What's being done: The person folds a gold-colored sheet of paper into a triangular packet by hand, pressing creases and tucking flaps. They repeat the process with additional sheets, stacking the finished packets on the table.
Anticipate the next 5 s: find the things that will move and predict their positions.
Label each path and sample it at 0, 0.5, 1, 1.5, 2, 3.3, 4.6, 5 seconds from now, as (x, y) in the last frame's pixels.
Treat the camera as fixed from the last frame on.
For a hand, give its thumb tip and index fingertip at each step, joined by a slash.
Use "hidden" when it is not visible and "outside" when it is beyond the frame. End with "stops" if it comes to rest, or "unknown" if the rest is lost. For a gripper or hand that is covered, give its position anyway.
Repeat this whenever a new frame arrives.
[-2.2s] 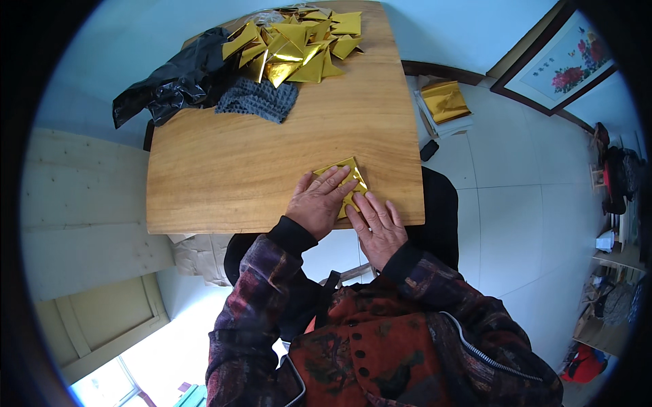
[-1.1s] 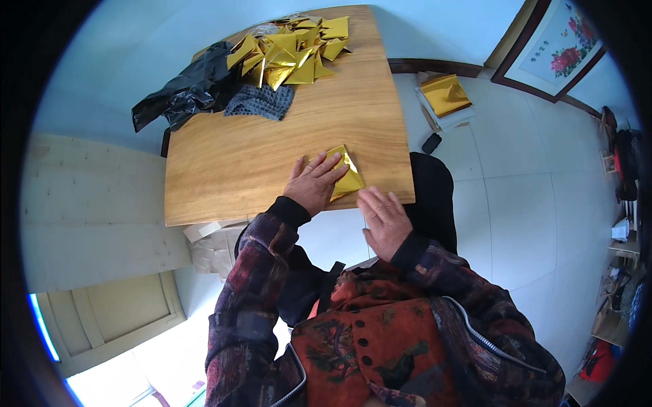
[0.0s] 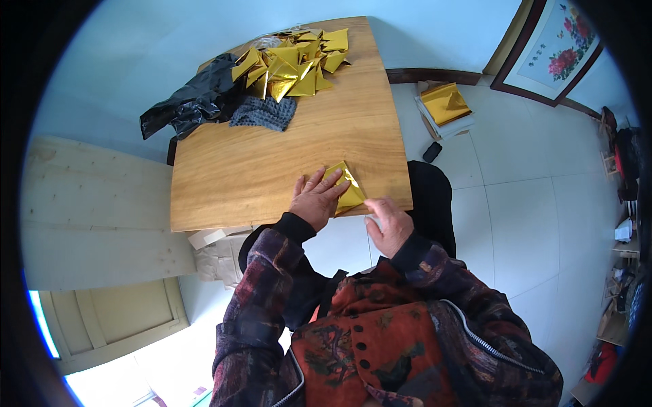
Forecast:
folded gold foil paper: (343, 188) (350, 210) (351, 210) (351, 209) (341, 233) (338, 194) (343, 185) (343, 183)
left hand: (333, 202)/(347, 184) (342, 225)/(353, 201) (337, 222)/(353, 196) (324, 218)/(328, 194) (327, 231)/(323, 205) (325, 195)/(318, 174) (354, 220)/(339, 174) unknown
right hand: (367, 223)/(367, 201) (364, 213)/(364, 201) (363, 215)/(362, 202) (366, 214)/(362, 201) (362, 223)/(359, 221) (340, 175)/(353, 175) (350, 227)/(345, 174) (354, 224)/(348, 175)

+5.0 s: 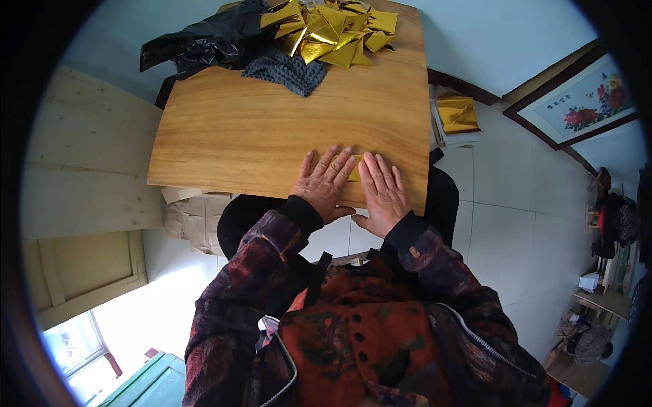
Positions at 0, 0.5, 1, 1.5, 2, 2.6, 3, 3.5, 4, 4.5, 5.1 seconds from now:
right hand: (354, 214)/(363, 162) (371, 252)/(372, 214) (380, 213)/(388, 184) (366, 194)/(377, 165) (356, 199)/(374, 166) (343, 209)/(375, 164) (346, 210)/(375, 162) (359, 209)/(372, 165) (376, 168)/(378, 155) (371, 155)/(381, 156) (376, 161)/(380, 151)

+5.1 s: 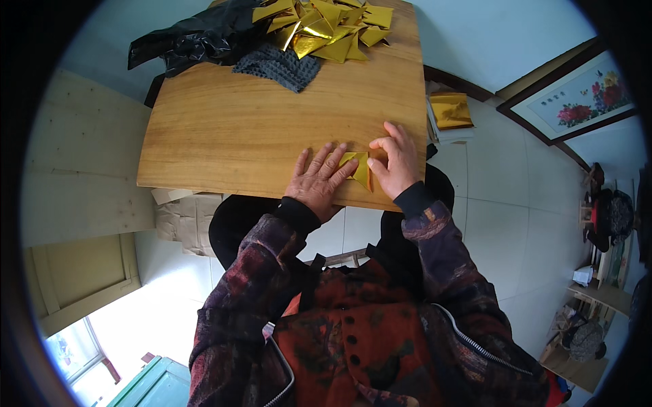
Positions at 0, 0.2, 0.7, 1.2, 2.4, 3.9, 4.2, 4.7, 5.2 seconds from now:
right hand: (372, 158)/(375, 147) (372, 169)/(376, 150) (369, 186)/(379, 179) (368, 186)/(374, 184) (367, 197)/(369, 187) (360, 211)/(367, 175) (345, 193)/(354, 155) (341, 197)/(359, 153) (340, 200)/(348, 158)

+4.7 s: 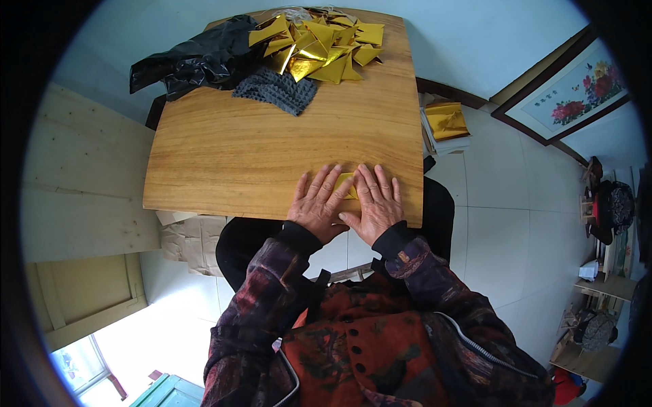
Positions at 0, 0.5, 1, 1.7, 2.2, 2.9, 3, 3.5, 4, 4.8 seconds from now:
left hand: (348, 225)/(350, 178) (336, 227)/(345, 186) (333, 226)/(343, 186) (336, 229)/(344, 189) (336, 230)/(342, 188) (337, 215)/(346, 182) (337, 217)/(346, 180) (335, 217)/(346, 179) (337, 215)/(346, 177) (328, 223)/(326, 192)
right hand: (343, 215)/(358, 171) (343, 218)/(348, 177) (349, 208)/(361, 170) (346, 219)/(356, 174) (346, 236)/(356, 178) (348, 230)/(355, 178) (352, 231)/(357, 180) (360, 248)/(367, 200) (351, 231)/(363, 183) (351, 225)/(352, 185)

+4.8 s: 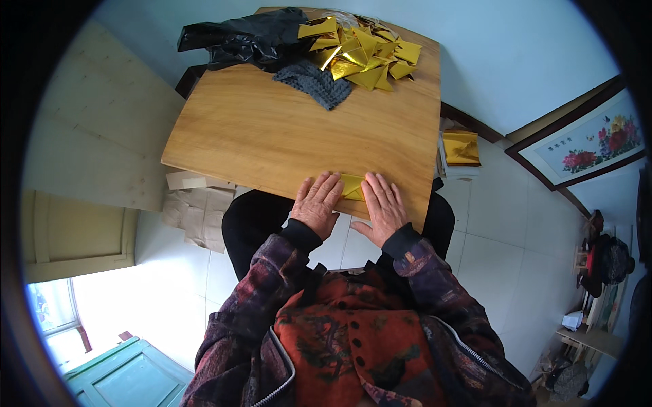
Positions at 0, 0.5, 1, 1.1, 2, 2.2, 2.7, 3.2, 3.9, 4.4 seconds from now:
folded gold foil paper: (350, 187) (351, 232) (349, 249) (350, 252) (349, 247) (349, 245) (347, 237) (363, 181) stops
left hand: (335, 214)/(340, 185) (328, 230)/(331, 225) (332, 248)/(339, 240) (333, 248)/(340, 242) (324, 238)/(331, 249) (325, 238)/(322, 254) (322, 214)/(327, 213) (360, 223)/(365, 186) stops
right hand: (356, 220)/(365, 183) (367, 236)/(366, 232) (372, 244)/(370, 249) (375, 244)/(377, 253) (363, 250)/(358, 245) (362, 252)/(358, 246) (363, 244)/(358, 239) (376, 187)/(385, 178) (362, 218)/(379, 179) (371, 196)/(388, 164)

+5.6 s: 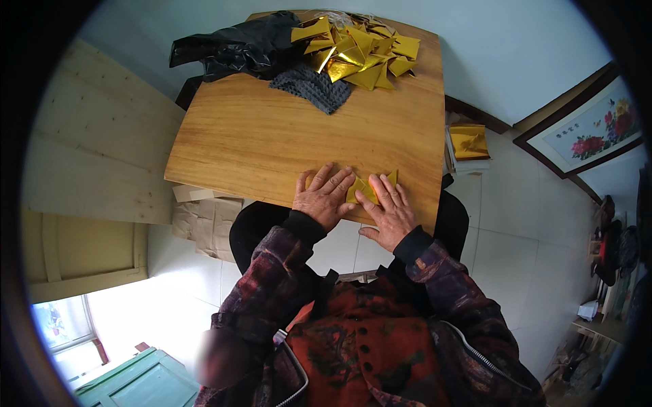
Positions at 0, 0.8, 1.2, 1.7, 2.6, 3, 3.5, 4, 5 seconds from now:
folded gold foil paper: (367, 189) (369, 183) (367, 185) (369, 182) (370, 183) (374, 200) (379, 202) (381, 250) (380, 280)
left hand: (352, 205)/(349, 175) (358, 209)/(354, 171) (346, 240)/(346, 207) (366, 227)/(372, 188) (373, 223)/(378, 181) (364, 220)/(377, 195) (362, 206)/(371, 193) (362, 249)/(363, 240) (369, 269)/(364, 270)

